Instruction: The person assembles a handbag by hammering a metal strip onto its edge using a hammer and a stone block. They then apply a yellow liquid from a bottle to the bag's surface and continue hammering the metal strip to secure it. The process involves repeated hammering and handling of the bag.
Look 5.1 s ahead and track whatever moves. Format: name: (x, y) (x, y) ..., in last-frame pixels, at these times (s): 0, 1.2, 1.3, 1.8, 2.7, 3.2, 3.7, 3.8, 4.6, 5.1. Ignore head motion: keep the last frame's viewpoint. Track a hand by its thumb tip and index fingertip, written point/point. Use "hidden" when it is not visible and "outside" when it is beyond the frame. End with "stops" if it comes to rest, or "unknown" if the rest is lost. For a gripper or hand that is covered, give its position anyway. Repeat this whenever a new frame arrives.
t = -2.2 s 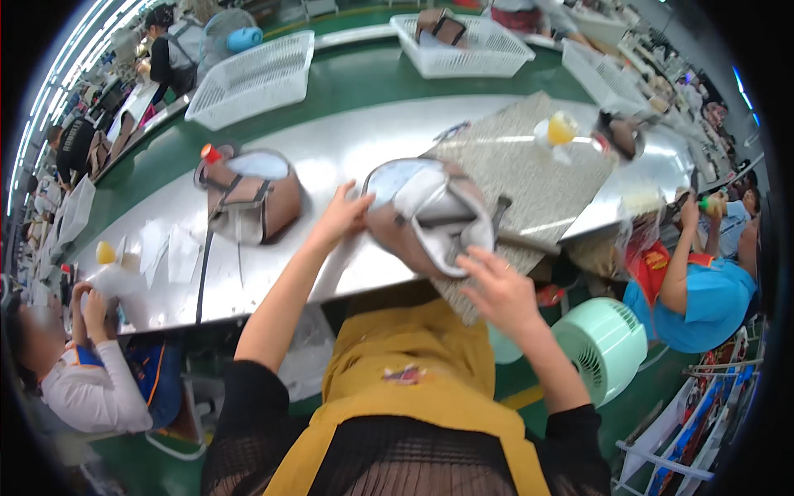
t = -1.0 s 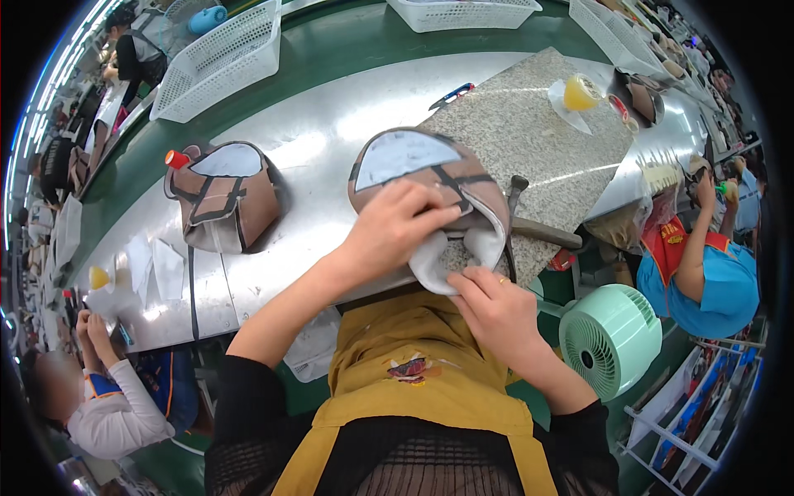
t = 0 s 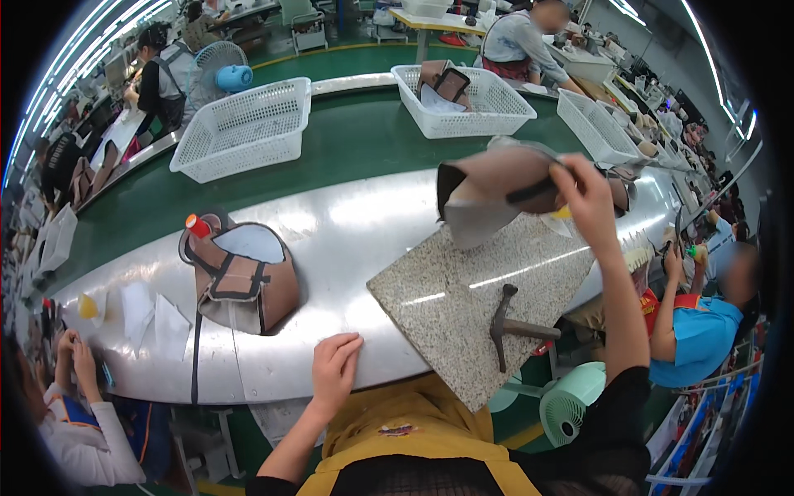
brown fabric piece with black trim and grey lining: (496, 188) (490, 94) (490, 94) (490, 94) (490, 94) (490, 94) hidden hidden hidden hidden
brown fabric piece with black trim and grey lining: (246, 277) (246, 277) (246, 277) (341, 234) (445, 319) (445, 319) (445, 308) (440, 306) (447, 311) (449, 312)
squeeze bottle of yellow glue: (564, 211) (564, 211) (564, 211) (564, 211) (559, 201) (622, 226) (561, 295) (538, 291) (489, 271) (494, 287)
left hand: (356, 352)/(360, 342) (317, 334)/(318, 322) (270, 314)/(270, 294) (305, 264)/(334, 244) (525, 228)/(532, 226) (525, 214)/(533, 215) (454, 304)/(457, 277) (451, 307)/(455, 279) (457, 310)/(453, 279) (459, 306)/(454, 277)
right hand: (553, 169)/(552, 166) (521, 314)/(509, 294) (537, 300)/(525, 281) (579, 271)/(578, 254) (551, 204)/(555, 181) (636, 214)/(621, 213) (550, 307)/(568, 260) (525, 306)/(545, 260) (483, 287)/(484, 249) (487, 303)/(490, 262)

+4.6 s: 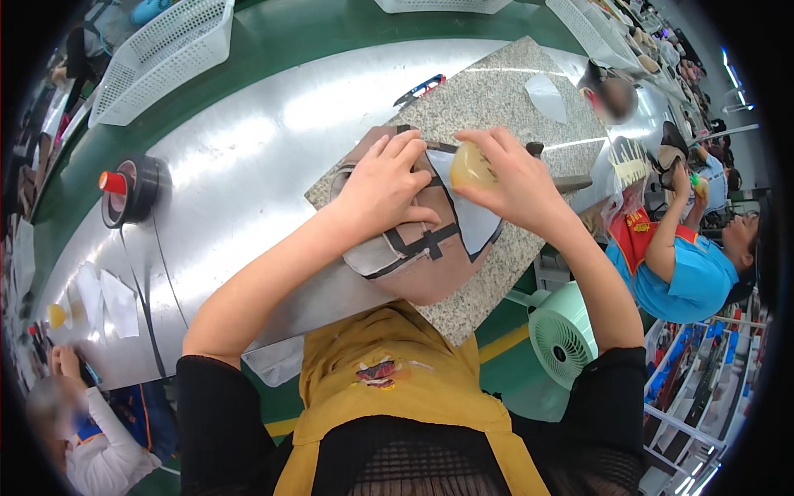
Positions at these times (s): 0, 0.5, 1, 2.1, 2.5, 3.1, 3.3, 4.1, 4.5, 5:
squeeze bottle of yellow glue: (473, 169) (481, 191) (474, 144) (494, 160) (507, 219) (503, 228) (497, 240) (488, 150) (507, 200) (522, 190)
right hand: (466, 189)/(465, 140) (471, 211)/(474, 157) (463, 164)/(470, 112) (486, 176)/(493, 125) (493, 229)/(497, 175) (493, 235)/(502, 182) (486, 248)/(494, 192) (474, 160)/(483, 112) (492, 207)/(503, 157) (505, 200)/(516, 149)

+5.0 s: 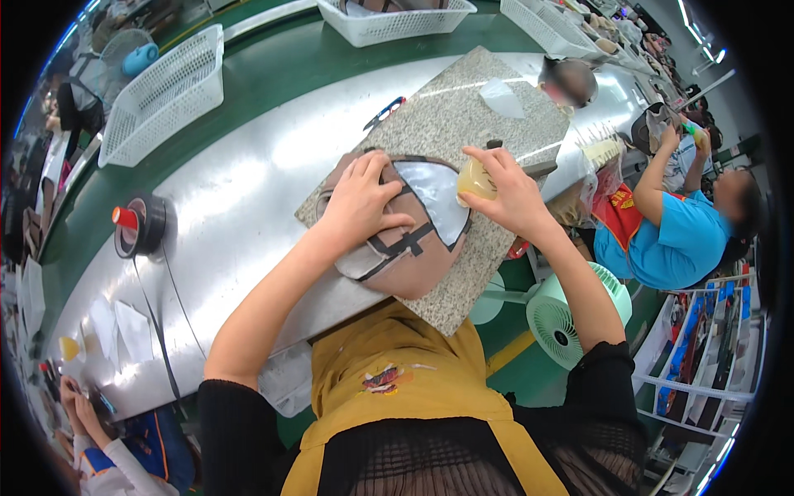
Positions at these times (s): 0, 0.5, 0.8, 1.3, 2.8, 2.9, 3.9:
brown fabric piece with black trim and grey lining: (401, 226) (398, 219) (399, 226) (400, 223) (348, 288) (350, 284) (336, 301)
squeeze bottle of yellow glue: (476, 180) (512, 72) (502, 88) stops
left hand: (406, 221)/(394, 188) (408, 224)/(393, 192) (410, 224)/(394, 193) (400, 198)/(398, 173) (274, 260)/(309, 228) (284, 264)/(313, 230) (330, 335)/(306, 285)
right hand: (467, 194)/(468, 147) (502, 74)/(515, 49) (492, 87)/(505, 61) (496, 198)/(495, 166) (428, 344)/(433, 313) (416, 350)/(421, 320) (396, 332)/(398, 330)

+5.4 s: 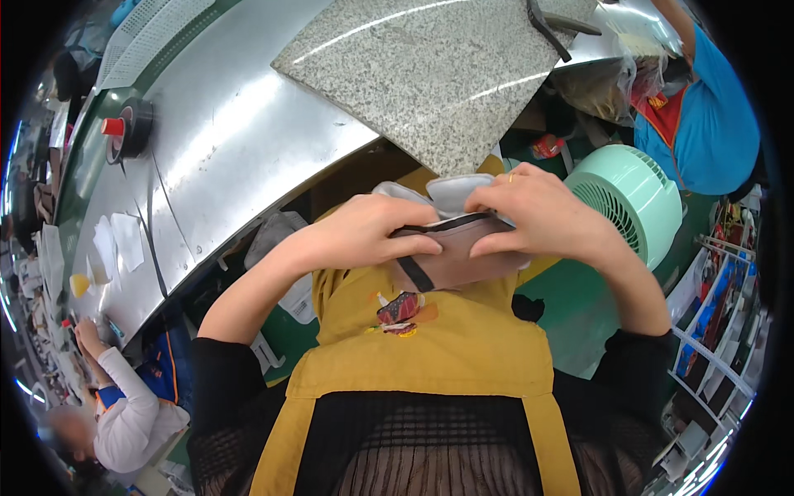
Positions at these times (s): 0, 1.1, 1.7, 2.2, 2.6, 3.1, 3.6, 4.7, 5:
brown fabric piece with black trim and grey lining: (453, 239) (455, 257) (486, 131) (457, 94) (452, 111) (487, 235) (477, 243) (467, 202) (463, 198)
left hand: (434, 251)/(425, 235) (398, 258)/(408, 225) (435, 36)/(463, 53) (367, 40)/(396, 43) (367, 30)/(402, 35) (482, 164)/(477, 189) (457, 246)/(449, 225) (467, 166)/(463, 158) (456, 169)/(453, 159)
right hand: (480, 243)/(478, 214) (502, 277)/(505, 264) (646, 123)/(635, 99) (451, 134)/(448, 110) (506, 193)/(495, 178) (525, 181)/(515, 194) (500, 242)/(508, 217) (501, 168)/(501, 164) (484, 159)/(489, 154)

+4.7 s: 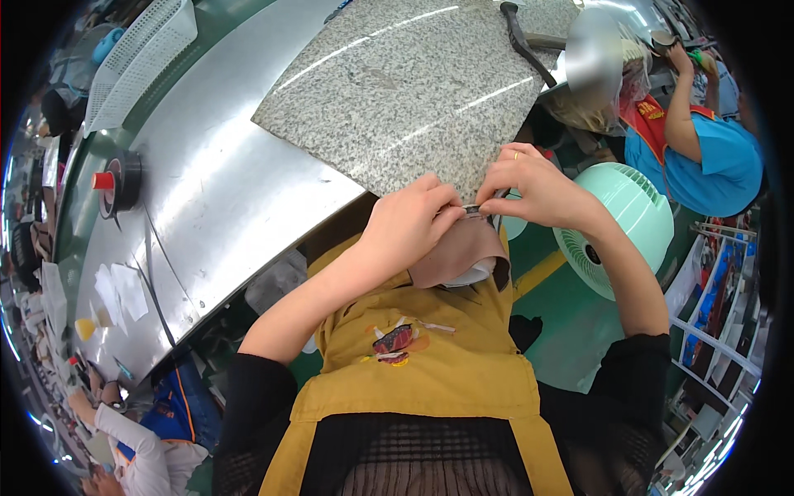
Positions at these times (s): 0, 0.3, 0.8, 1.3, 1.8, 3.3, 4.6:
brown fabric piece with black trim and grey lining: (457, 248) (453, 245) (456, 238) (460, 237) (465, 232) (454, 247) (448, 241)
hammer with wooden handle: (527, 41) (527, 41) (527, 41) (527, 41) (538, 50) (523, 220) (517, 219)
left hand: (455, 213)/(451, 204) (445, 216)/(441, 207) (457, 206)/(452, 200) (446, 213)/(455, 203) (446, 222)/(468, 205) (434, 217)/(449, 206) (418, 222)/(433, 214)
right hand: (489, 211)/(489, 206) (472, 203)/(476, 198) (479, 201)/(483, 191) (475, 202)/(475, 190) (545, 51)/(531, 30) (505, 227)/(497, 211) (503, 226)/(488, 202)

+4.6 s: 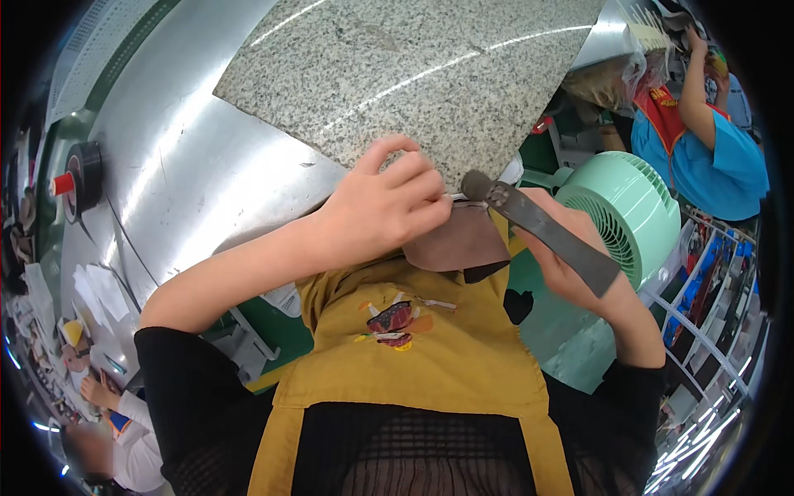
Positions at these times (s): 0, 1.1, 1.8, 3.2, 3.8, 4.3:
brown fabric piece with black trim and grey lining: (453, 236) (452, 238) (451, 240) (446, 236) (453, 281) (479, 232)
hammer with wooden handle: (540, 228) (546, 216) (530, 228) (506, 203) (474, 83) (474, 83)
left hand: (419, 211)/(437, 203) (410, 211)/(432, 203) (407, 210)/(425, 205) (407, 213)/(407, 199) (451, 268)/(445, 251) (449, 200)/(454, 188)
right hand: (520, 229)/(506, 198) (516, 247)/(499, 202) (498, 250)/(483, 204) (484, 215)/(468, 186) (464, 279)/(461, 247) (497, 199)/(510, 174)

